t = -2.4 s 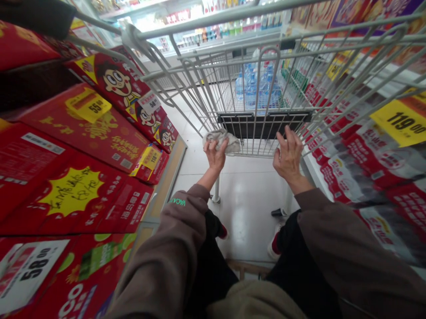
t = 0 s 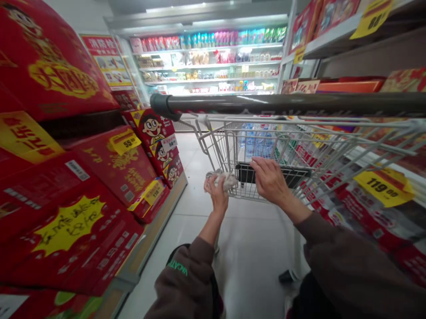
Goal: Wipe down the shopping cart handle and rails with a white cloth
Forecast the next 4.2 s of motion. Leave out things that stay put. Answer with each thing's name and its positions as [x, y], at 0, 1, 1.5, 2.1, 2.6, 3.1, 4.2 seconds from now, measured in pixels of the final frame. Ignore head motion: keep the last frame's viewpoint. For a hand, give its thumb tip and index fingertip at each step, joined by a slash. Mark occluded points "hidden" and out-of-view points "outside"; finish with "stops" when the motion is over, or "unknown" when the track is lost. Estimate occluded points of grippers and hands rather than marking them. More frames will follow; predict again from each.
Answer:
white cloth: [222, 181] [221, 168] [216, 147] [201, 151] [181, 137] [207, 92] [230, 104]
metal wire shopping cart: [273, 152] [277, 159] [281, 160] [286, 152] [293, 144] [285, 141] [281, 148]
left hand: [220, 193]/[226, 180] [216, 179]/[222, 164] [210, 156]/[216, 135] [198, 161]/[196, 146] [182, 149]/[179, 122] [200, 92]/[212, 89] [228, 118]/[226, 99]
right hand: [258, 177]/[247, 164] [245, 167]/[251, 161] [245, 169]/[252, 161] [257, 175]/[254, 158] [264, 128]/[272, 101] [270, 98]/[291, 120] [390, 98]/[353, 116]

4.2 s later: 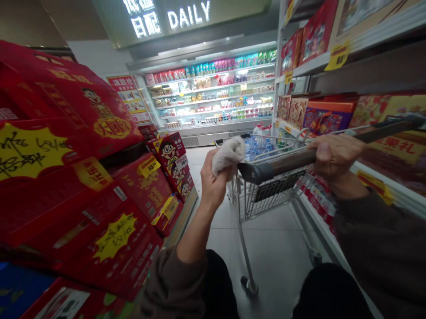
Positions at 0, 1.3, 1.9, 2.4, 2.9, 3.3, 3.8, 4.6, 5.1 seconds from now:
white cloth: [229, 154] [274, 173] [283, 175] [268, 173] [298, 179] [275, 179] [272, 181] [271, 173] [273, 159]
metal wire shopping cart: [268, 172] [255, 166] [256, 164] [255, 166] [260, 163] [260, 164] [259, 164] [259, 168] [258, 172]
left hand: [228, 163]/[226, 151] [260, 180]/[277, 166] [269, 189]/[278, 166] [262, 182]/[263, 166] [285, 190]/[299, 166] [265, 190]/[272, 169] [264, 191]/[270, 171] [261, 181]/[270, 162] [274, 165]/[276, 166]
right hand: [319, 147]/[309, 152] [345, 131]/[326, 142] [358, 130]/[337, 142] [362, 131]/[335, 139] [368, 144]/[320, 157] [394, 144]/[327, 157] [418, 153]/[340, 157] outside/[354, 159] outside/[361, 158]

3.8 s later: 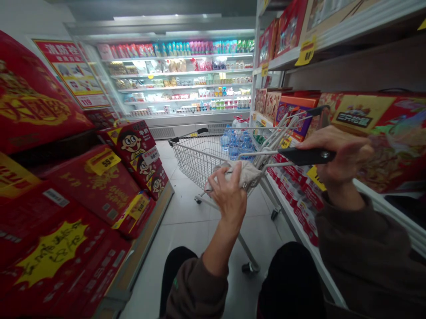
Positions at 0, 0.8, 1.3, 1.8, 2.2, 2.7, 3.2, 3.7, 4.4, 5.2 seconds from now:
white cloth: [241, 175] [239, 168] [242, 152] [255, 151] [266, 151] [258, 164] [255, 163] [225, 158] [238, 164] [248, 165]
metal wire shopping cart: [225, 159] [226, 163] [226, 167] [228, 171] [227, 174] [226, 177] [220, 174] [219, 171] [220, 173] [227, 175]
left hand: [233, 185]/[239, 165] [229, 176]/[237, 156] [243, 159]/[245, 159] [254, 157]/[253, 160] [267, 157]/[262, 159] [257, 171]/[256, 162] [250, 170]/[248, 160] [225, 164]/[222, 161] [230, 171]/[234, 161] [239, 172]/[243, 160]
right hand: [358, 146]/[298, 150] [365, 145]/[310, 151] [374, 139]/[316, 151] [362, 129]/[337, 148] [354, 130]/[346, 141] [323, 130]/[330, 149] [320, 129]/[323, 140] [320, 126]/[324, 134] [270, 153]/[278, 163] [275, 153]/[285, 161]

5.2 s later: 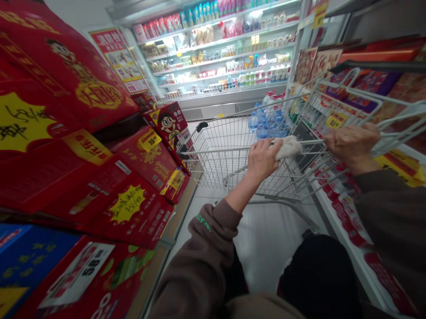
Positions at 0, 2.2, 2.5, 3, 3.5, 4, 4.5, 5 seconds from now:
white cloth: [286, 148] [242, 155] [224, 148] [250, 145] [231, 155] [189, 141] [214, 160] [213, 161]
left hand: [275, 155]/[281, 142] [234, 161]/[237, 148] [224, 153]/[224, 149] [246, 152]/[246, 149] [220, 162]/[229, 149] [190, 145]/[187, 145] [205, 168]/[208, 153] [211, 171]/[212, 156]

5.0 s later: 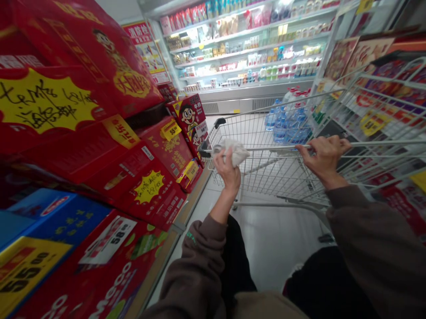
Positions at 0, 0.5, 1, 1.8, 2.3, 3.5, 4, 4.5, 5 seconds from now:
white cloth: [233, 152] [225, 163] [207, 154] [220, 160] [222, 161] [230, 152] [238, 156] [249, 160] [258, 158]
left hand: [230, 163]/[232, 148] [227, 169]/[231, 157] [210, 164]/[210, 153] [221, 168]/[224, 157] [220, 165]/[225, 157] [226, 161]/[234, 152] [237, 160]/[246, 154] [248, 164]/[257, 159] [257, 161]/[265, 155]
right hand: [298, 144]/[309, 151] [296, 145]/[309, 151] [294, 146]/[306, 152] [304, 148]/[300, 150] [247, 156]/[246, 147] [272, 148]/[269, 142] [281, 151]/[276, 141] [303, 148]/[292, 139] [304, 148]/[292, 139]

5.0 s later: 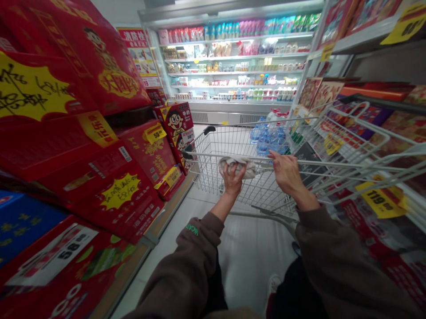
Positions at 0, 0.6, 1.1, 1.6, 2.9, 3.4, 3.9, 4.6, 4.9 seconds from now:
white cloth: [238, 167] [250, 171] [265, 160] [278, 159] [302, 180] [326, 185] [364, 174] [339, 201] [370, 172]
left hand: [237, 170]/[245, 165] [251, 176]/[260, 171] [263, 170]/[274, 163] [278, 173]/[287, 168] [311, 185]/[320, 182] [333, 193]/[347, 191] [373, 197]/[388, 195] [355, 211]/[367, 209] [378, 196]/[402, 188]
right hand: [275, 160]/[266, 152] [292, 162]/[288, 150] [300, 163]/[290, 158] [305, 163]/[289, 161] [357, 176]/[334, 155] outside outside/[422, 156] outside/[422, 158] outside/[419, 159]

